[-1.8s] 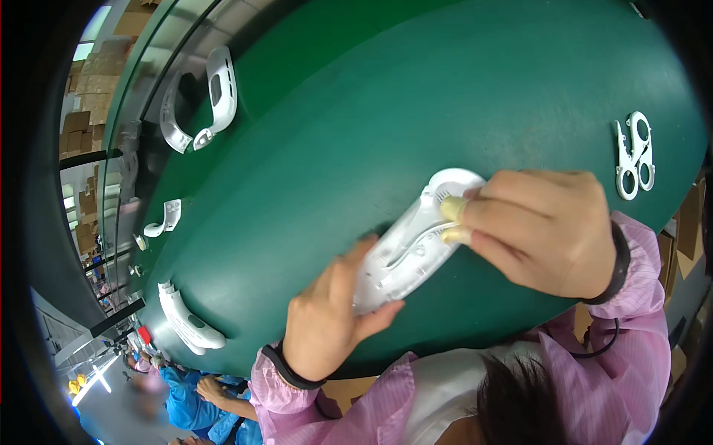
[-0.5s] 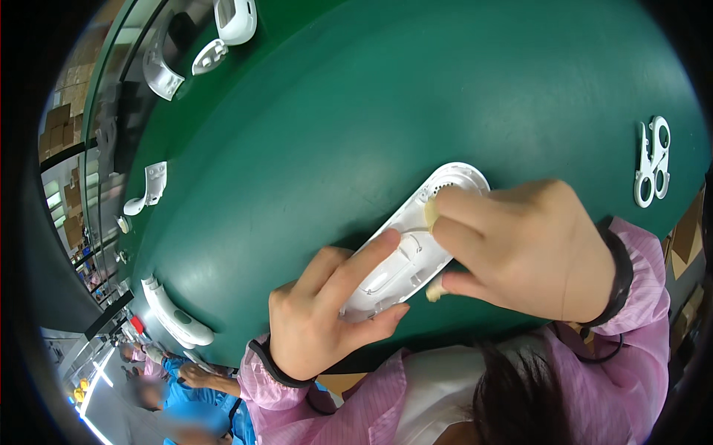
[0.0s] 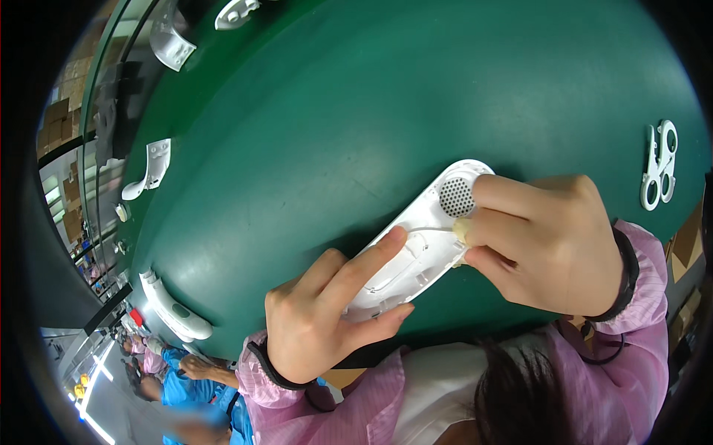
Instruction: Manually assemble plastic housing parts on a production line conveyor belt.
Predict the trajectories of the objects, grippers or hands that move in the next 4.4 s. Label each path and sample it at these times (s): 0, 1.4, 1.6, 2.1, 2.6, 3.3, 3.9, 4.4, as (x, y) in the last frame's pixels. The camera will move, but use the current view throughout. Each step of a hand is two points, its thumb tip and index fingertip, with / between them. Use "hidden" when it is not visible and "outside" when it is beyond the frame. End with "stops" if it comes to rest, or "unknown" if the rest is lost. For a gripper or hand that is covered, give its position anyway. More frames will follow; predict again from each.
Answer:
white curved housing shell: (168, 40) (168, 40) (188, 0) outside (380, 238) (330, 265) (303, 290) (299, 299)
white ring bracket: (651, 178) (575, 192) (565, 196) (563, 208) (439, 199) (386, 194) (355, 235) (354, 239)
left hand: (395, 307)/(384, 235) (207, 16)/(149, 11) (222, 25)/(177, 21) (154, 86)/(135, 98) (350, 306)/(318, 291) (325, 332)/(248, 243) (303, 339)/(272, 280) (293, 339)/(270, 286)
right hand: (479, 253)/(483, 232) (601, 227)/(618, 196) (598, 232)/(606, 200) (599, 246)/(608, 234) (473, 255)/(466, 243) (399, 262)/(362, 244) (362, 310)/(320, 280) (359, 307)/(368, 305)

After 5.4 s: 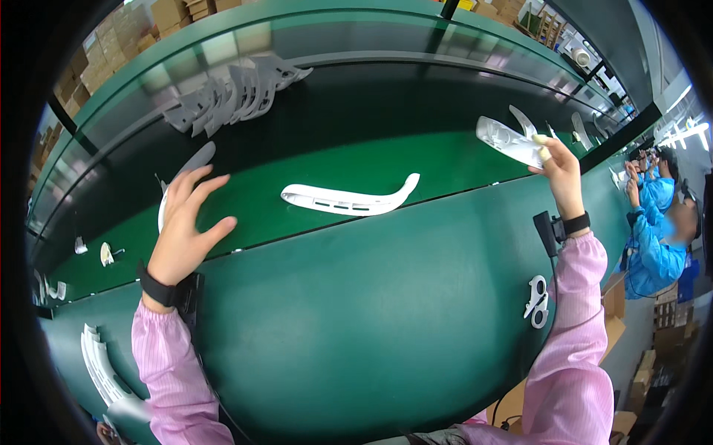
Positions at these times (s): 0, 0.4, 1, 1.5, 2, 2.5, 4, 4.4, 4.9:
white curved housing shell: (511, 141) (468, 118) (485, 145) stops
white curved housing shell: (352, 201) (352, 207) (222, 339) (316, 360) (287, 373) (306, 402) (261, 411) (252, 413) (230, 418)
white ring bracket: (540, 311) (540, 311) (540, 311) (534, 315) (558, 297) (410, 395) (268, 403) (256, 403) (231, 413)
left hand: (225, 226)/(221, 179) (309, 211)/(311, 194) (239, 257)/(258, 253) (299, 404)/(284, 335) (256, 392)/(270, 345) (275, 413)/(279, 364) (251, 442)/(236, 395) (242, 444)/(225, 398) outside/(207, 394)
right hand: (540, 150)/(532, 137) (523, 157)/(523, 132) (557, 315)/(558, 296) (525, 331)/(539, 320) (574, 303)/(575, 277) (444, 400)/(424, 377) (308, 411)/(297, 407) (296, 416)/(284, 413) (256, 437)/(257, 417)

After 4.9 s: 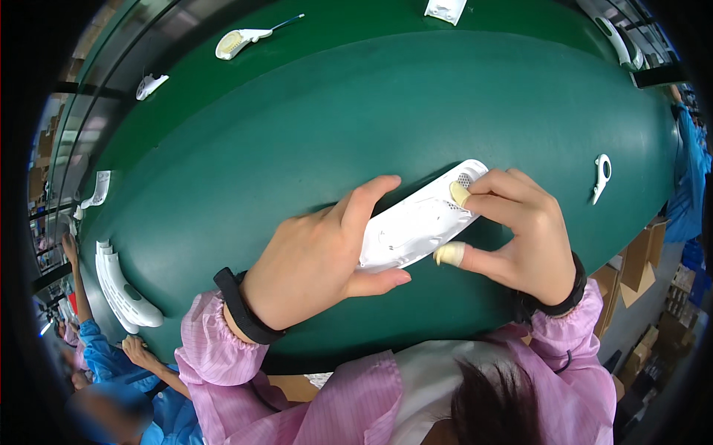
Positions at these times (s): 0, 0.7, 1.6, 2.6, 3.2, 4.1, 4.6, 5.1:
white curved housing shell: (419, 220) (367, 196) (114, 85) (114, 85) (114, 85) (114, 85) (114, 85) hidden
white curved housing shell: (99, 189) (99, 189) (99, 189) (101, 158) (99, 152) (175, 292) (164, 286) (142, 286)
white ring bracket: (602, 176) (602, 176) (566, 179) (518, 179) (394, 237) (311, 242) (272, 220) (283, 226)
left hand: (397, 280)/(389, 188) (319, 263)/(325, 185) (115, 125)/(109, 112) (91, 160)/(86, 166) (103, 158)/(107, 157) (176, 318)/(160, 262) (177, 307)/(154, 253) (179, 309)/(153, 251)
right hand: (454, 240)/(468, 201) (508, 219)/(514, 180) (592, 200)/(591, 178) (523, 231)/(533, 212) (380, 330)/(355, 341) (237, 296)/(219, 288) (208, 281)/(192, 267) (220, 281)/(199, 261)

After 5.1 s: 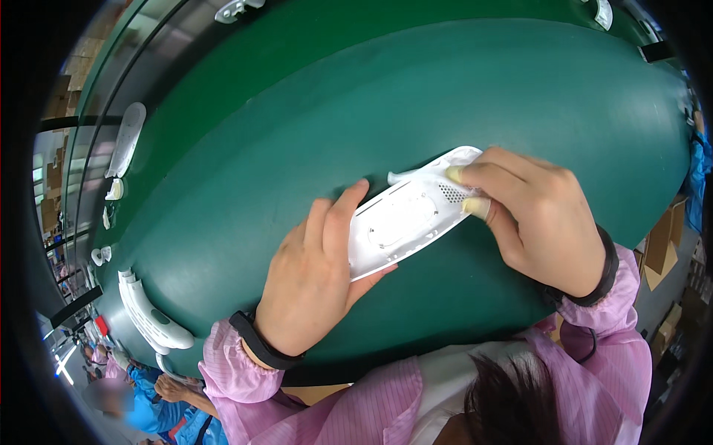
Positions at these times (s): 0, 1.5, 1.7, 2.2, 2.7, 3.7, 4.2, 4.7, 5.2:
white curved housing shell: (408, 216) (268, 41) hidden hidden hidden hidden hidden hidden hidden
bunch of white ring brackets: hidden hidden hidden hidden hidden hidden (519, 257) (539, 251) (563, 291)
left hand: (376, 264)/(359, 182) (366, 248)/(387, 156) (430, 280)/(487, 199) (516, 315)/(589, 247) (521, 305)/(609, 220) (532, 340)/(607, 204) (531, 344)/(618, 198) (547, 325)/(621, 226) (557, 319)/(632, 231)
right hand: (493, 197)/(473, 176) (636, 328)/(628, 334) (608, 354)/(595, 364) (505, 318)/(500, 327) (477, 282)/(457, 287) (510, 252)/(508, 253) (537, 263)/(532, 252) (550, 276)/(552, 266) (569, 322)/(577, 306)

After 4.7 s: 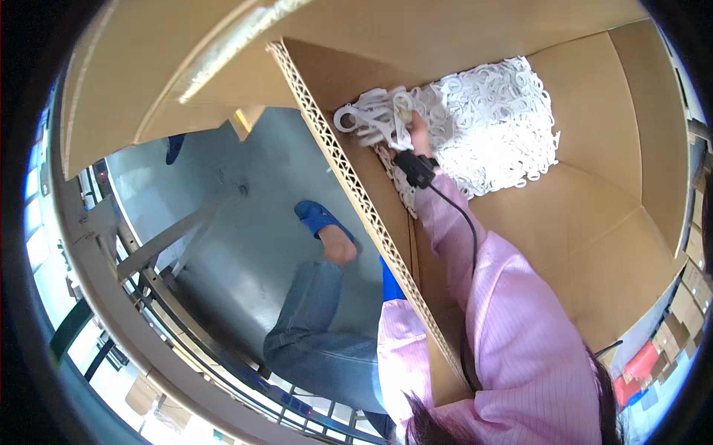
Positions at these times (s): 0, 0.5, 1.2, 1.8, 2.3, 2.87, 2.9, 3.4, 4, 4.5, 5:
white curved housing shell: hidden hidden outside (259, 409) outside outside outside outside outside stops
bunch of white ring brackets: (379, 118) (434, 106) (569, 130) (605, 44) outside outside outside outside stops
left hand: outside outside/(242, 425) outside (271, 421)/(266, 417) outside outside outside outside outside outside outside
right hand: (408, 108)/(388, 111) (485, 100)/(443, 82) (609, 102)/(568, 50) unknown

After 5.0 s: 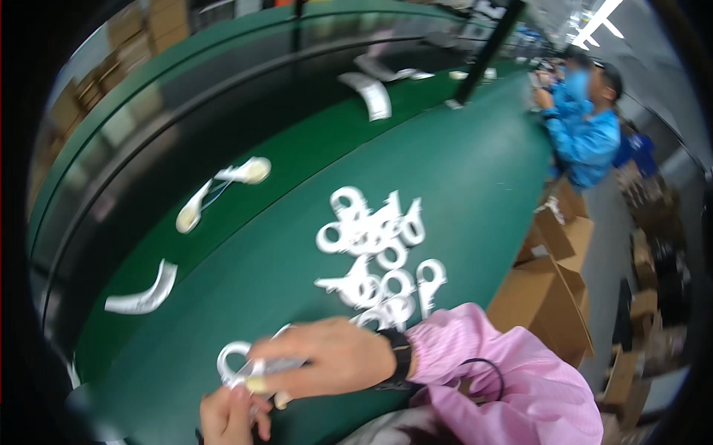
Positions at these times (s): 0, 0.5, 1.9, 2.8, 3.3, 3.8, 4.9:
white curved housing shell: (273, 358) (264, 380) (280, 396) (285, 389) (120, 269) stops
white curved housing shell: (147, 295) (147, 295) (147, 295) (147, 295) (147, 295) (245, 190) (208, 396)
white ring bracket: (237, 368) (261, 345) (271, 360) (280, 363) hidden hidden hidden
white ring bracket: hidden hidden hidden hidden (340, 239) (349, 242) (275, 328)
left hand: (241, 385)/(264, 403) (249, 385)/(232, 354) (291, 424)/(247, 389) (287, 420)/(262, 384) (116, 250)/(97, 219) (204, 196)/(210, 193) (235, 434)/(158, 378)
right hand: (289, 389)/(258, 371) (286, 355)/(278, 344) (300, 374)/(291, 363) (319, 372)/(318, 366) (380, 232)/(365, 203) (361, 252)/(335, 228) (345, 333)/(302, 316)

